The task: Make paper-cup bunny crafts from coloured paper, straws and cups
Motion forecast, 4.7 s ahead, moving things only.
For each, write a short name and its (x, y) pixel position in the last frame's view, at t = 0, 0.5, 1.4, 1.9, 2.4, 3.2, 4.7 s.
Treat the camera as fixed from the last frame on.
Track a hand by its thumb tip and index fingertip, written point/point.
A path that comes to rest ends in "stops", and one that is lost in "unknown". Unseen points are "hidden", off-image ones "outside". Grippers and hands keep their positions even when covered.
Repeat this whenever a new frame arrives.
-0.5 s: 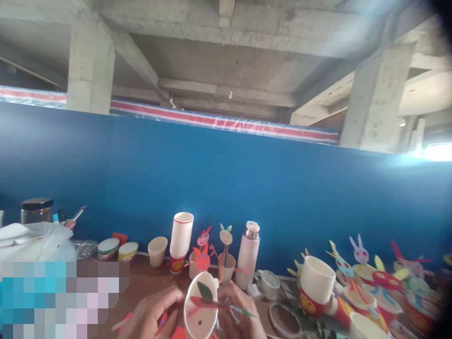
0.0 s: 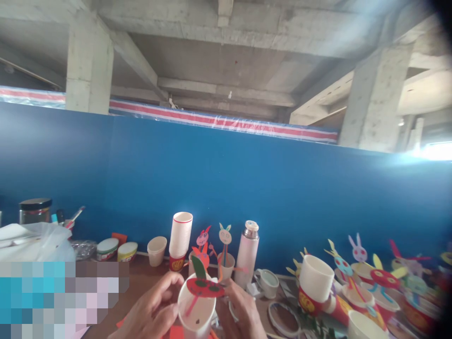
white paper cup with red bunny head on a pink straw: (196, 309) (185, 321) (183, 327) (181, 329) (183, 330) (188, 337) (190, 334)
left hand: (184, 299)/(190, 291) (172, 312)/(183, 305) (165, 331)/(173, 312) (164, 328)/(173, 311) (171, 326)/(176, 310) (172, 330)/(182, 309) (182, 328)/(183, 320)
right hand: (221, 302)/(217, 308) (208, 313)/(203, 316) (199, 325)/(197, 325) (200, 320)/(196, 325) (201, 319)/(198, 323) (206, 325)/(200, 326) (214, 325)/(205, 328)

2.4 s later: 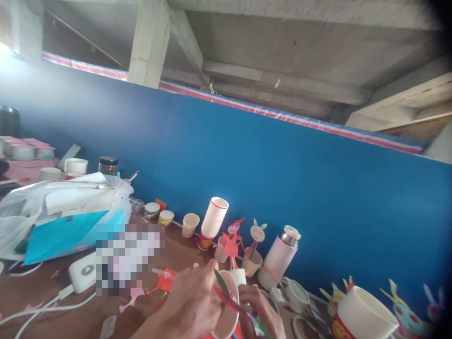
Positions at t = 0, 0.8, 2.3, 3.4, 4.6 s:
white paper cup with red bunny head on a pink straw: (225, 306) (231, 315) (233, 313) (236, 299) (236, 298)
left hand: (215, 298)/(218, 286) (217, 302)/(225, 287) (227, 305)/(227, 298) (227, 290)/(236, 286) (240, 289)/(246, 280)
right hand: (243, 304)/(238, 306) (247, 312)/(242, 310) (255, 316)/(248, 315) (258, 301)/(250, 303) (257, 304)/(248, 306)

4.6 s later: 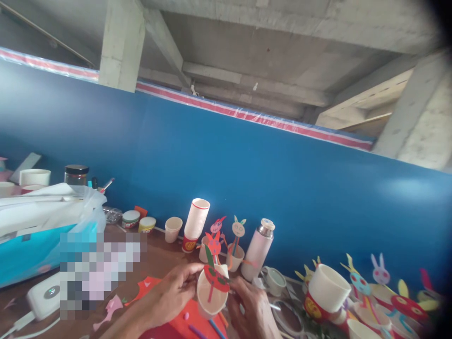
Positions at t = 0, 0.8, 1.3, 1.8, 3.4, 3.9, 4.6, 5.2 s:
white paper cup with red bunny head on a pink straw: (213, 292) (212, 298) (212, 299) (210, 299) (200, 300) (206, 302) (203, 308) (203, 312)
left hand: (214, 282)/(222, 274) (211, 282)/(218, 274) (211, 284)/(215, 280) (211, 283)/(216, 276) (201, 282)/(204, 274) (201, 287)/(206, 280) (199, 290)/(202, 285) (200, 291)/(202, 291)
right hand: (233, 294)/(225, 298) (228, 287)/(225, 295) (229, 291)/(224, 296) (228, 289)/(224, 296) (223, 295)/(217, 300) (230, 289)/(225, 293) (224, 292)/(220, 299) (224, 295)/(221, 298)

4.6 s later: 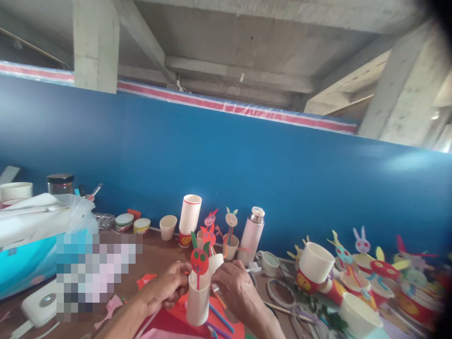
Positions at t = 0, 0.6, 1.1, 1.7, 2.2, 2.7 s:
white paper cup with red bunny head on a pink straw: (198, 296) (198, 299) (202, 294) (201, 289) (210, 269) (204, 277)
left hand: (193, 280)/(197, 275) (194, 281)/(196, 281) (195, 277)/(201, 276) (197, 272)/(204, 264) (195, 290)/(191, 308) (198, 257)/(206, 257)
right hand: (218, 278)/(214, 285) (217, 281)/(214, 284) (221, 282)/(218, 284) (222, 282)/(218, 279) (232, 267)/(228, 265) (225, 271)/(222, 273)

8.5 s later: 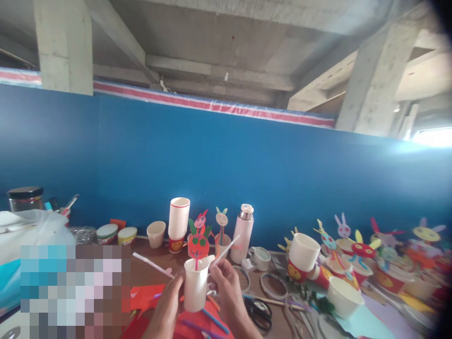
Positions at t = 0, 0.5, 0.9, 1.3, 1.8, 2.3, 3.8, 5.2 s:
white paper cup with red bunny head on a pink straw: (196, 284) (195, 279) (192, 280) (189, 280) (181, 270) hidden (189, 278) (189, 282)
white straw: (226, 250) (227, 255) (226, 254) (226, 253) (217, 255) (225, 254) (223, 248) (225, 258)
pale pink bendy straw: (153, 265) (149, 275) (152, 274) (154, 274) (151, 271) hidden (151, 274) (152, 281)
left hand: (188, 272)/(192, 268) (184, 264)/(192, 259) unknown
right hand: (211, 262)/(213, 270) (212, 262)/(212, 274) (210, 263)/(210, 273) (209, 264)/(207, 275) (211, 262)/(203, 270) (216, 259)/(209, 266) (210, 264)/(205, 263) (204, 270)/(207, 284)

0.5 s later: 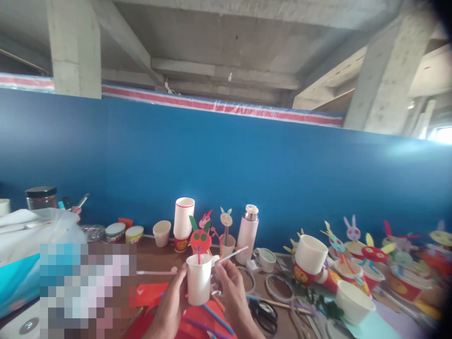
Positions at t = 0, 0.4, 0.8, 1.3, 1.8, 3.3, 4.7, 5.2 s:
white paper cup with red bunny head on a pink straw: (199, 279) (196, 279) (194, 279) (186, 269) hidden (194, 277) (194, 281) (202, 275)
white straw: (231, 255) (231, 254) (230, 253) (222, 255) (229, 254) (227, 248) (229, 258) (233, 258)
right hand: (216, 262)/(216, 273) (215, 263)/(214, 273) (213, 264)/(211, 274) (216, 262)/(208, 270) (221, 259)/(214, 266) (214, 264)/(210, 262) (208, 270)/(212, 283) (216, 262)/(218, 273)

